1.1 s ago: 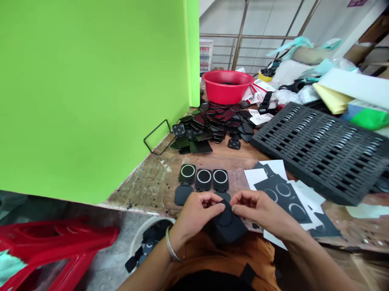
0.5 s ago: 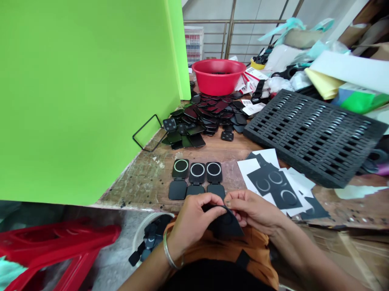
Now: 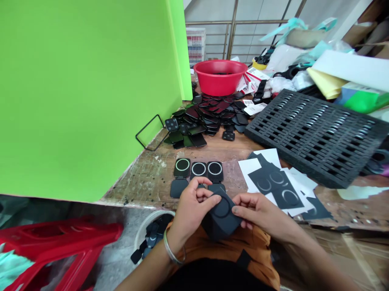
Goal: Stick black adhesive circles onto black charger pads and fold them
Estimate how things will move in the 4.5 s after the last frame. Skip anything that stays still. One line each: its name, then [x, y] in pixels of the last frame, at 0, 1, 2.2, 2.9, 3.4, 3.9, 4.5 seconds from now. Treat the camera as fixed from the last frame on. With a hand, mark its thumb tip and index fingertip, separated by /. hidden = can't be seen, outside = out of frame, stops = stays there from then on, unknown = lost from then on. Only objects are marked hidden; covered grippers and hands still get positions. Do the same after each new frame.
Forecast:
black sticker sheet with white backing: [220, 214] [230, 184] [228, 187] [226, 185] [226, 192] [226, 189] [246, 195]
black adhesive cover with circle: hidden hidden hidden [237, 189] [242, 185] [193, 214] [192, 218]
left hand: [222, 198]/[212, 186] [233, 201]/[231, 204] [231, 199]/[230, 203] [233, 202]/[229, 200] [230, 194]/[232, 189] [234, 196]/[230, 191] [235, 205]/[233, 199]
right hand: [230, 206]/[231, 211] [241, 186]/[241, 194] [241, 201]/[240, 194] [246, 191]/[242, 196] [252, 184]/[250, 188] [214, 234]/[200, 226] [248, 183]/[254, 170]

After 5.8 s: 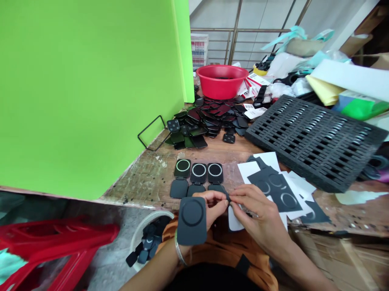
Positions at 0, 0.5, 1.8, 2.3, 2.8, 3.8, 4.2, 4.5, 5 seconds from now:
black folding charger pad: [181, 178] [181, 178] [181, 178] [181, 178] [181, 178] [181, 178] [182, 177] [173, 178] [193, 214]
black sticker sheet with white backing: [233, 212] [230, 211] [222, 202] [288, 207] outside hidden hidden hidden hidden
black adhesive cover with circle: [192, 220] [190, 220] [173, 213] [215, 212] [206, 213] [159, 215] [171, 201] [158, 194] [154, 202]
black adhesive cover with circle: [225, 190] [219, 192] [281, 170] [303, 232] outside [201, 189] [202, 173] [210, 176] [217, 192]
left hand: [229, 201]/[229, 201] [227, 203]/[228, 204] [215, 200]/[215, 200] [256, 206]/[251, 199] [244, 203]/[238, 202] [189, 187]/[200, 185] [186, 187]/[172, 164] [174, 183]/[166, 163] [194, 205]/[202, 186]
right hand: [236, 202]/[226, 201] [232, 203]/[221, 202] [294, 172]/[288, 173] [317, 224]/[307, 224] outside [211, 185]/[212, 183] [211, 171]/[214, 178] [218, 175]/[221, 179] [227, 185]/[227, 188]

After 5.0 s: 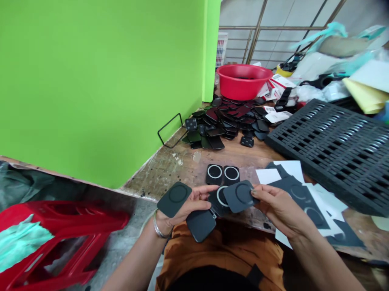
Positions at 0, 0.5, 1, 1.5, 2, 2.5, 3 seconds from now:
black folding charger pad: [210, 216] [220, 218] [222, 219] [221, 219] [221, 219] [221, 218] [222, 215]
black adhesive cover with circle: [174, 199] [191, 205] [192, 205] [191, 205] [191, 207] [191, 211] [191, 216]
black adhesive cover with circle: [239, 196] [244, 206] [244, 207] [242, 206] [242, 206] [239, 205] [239, 205]
left hand: [215, 208]/[222, 188] [230, 213]/[233, 195] [232, 214]/[234, 195] [231, 213]/[234, 194] [231, 207]/[232, 192] [229, 207]/[230, 191] [228, 207]/[228, 190]
right hand: [251, 191]/[250, 194] [255, 201]/[256, 206] [255, 201]/[261, 211] [253, 201]/[259, 210] [252, 201]/[258, 210] [251, 202]/[255, 211] [250, 202]/[256, 213]

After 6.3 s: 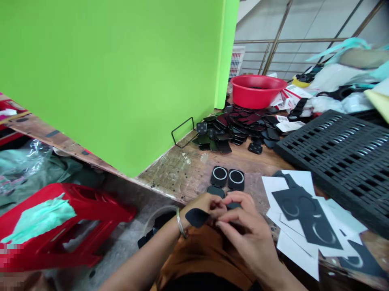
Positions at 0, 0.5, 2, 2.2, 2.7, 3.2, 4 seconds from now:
black folding charger pad: [218, 182] [218, 180] [205, 214] [206, 214] [207, 215] stops
black adhesive cover with circle: [197, 217] [214, 227] [222, 202] stops
left hand: [229, 213]/[224, 210] [216, 178]/[212, 174] [209, 205]/[216, 202] [210, 206]/[216, 201] stops
right hand: [224, 219]/[221, 224] [240, 231]/[236, 237] [232, 193]/[230, 193] [231, 193]/[230, 193] [232, 194]/[233, 194] [232, 196]/[236, 203] [233, 196]/[236, 204]

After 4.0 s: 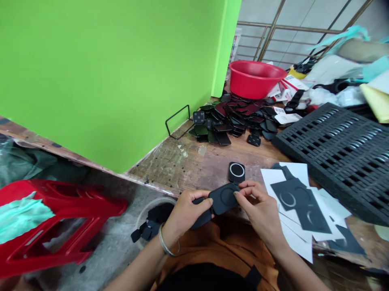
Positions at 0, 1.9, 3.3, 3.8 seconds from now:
black folding charger pad: [210, 209] [153, 230] hidden hidden
black sticker sheet with white backing: [312, 213] [312, 213] [262, 214] [236, 214]
left hand: [215, 201]/[218, 197] [158, 221]/[152, 225] [255, 208]/[249, 196] [234, 202]/[233, 205]
right hand: [237, 191]/[239, 200] [227, 221]/[225, 228] [282, 193]/[279, 191] [245, 191]/[246, 190]

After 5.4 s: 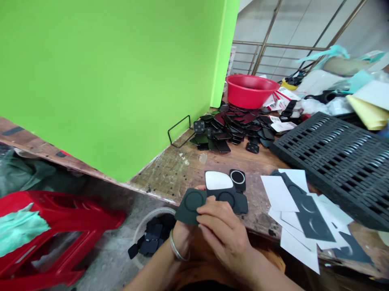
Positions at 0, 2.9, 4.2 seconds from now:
black folding charger pad: [239, 191] hidden [231, 214]
black adhesive cover with circle: [191, 206] hidden [204, 215]
black adhesive cover with circle: [224, 199] [322, 235] [249, 205]
right hand: [206, 226]/[193, 221] [342, 245]/[339, 230] [253, 203]/[253, 193]

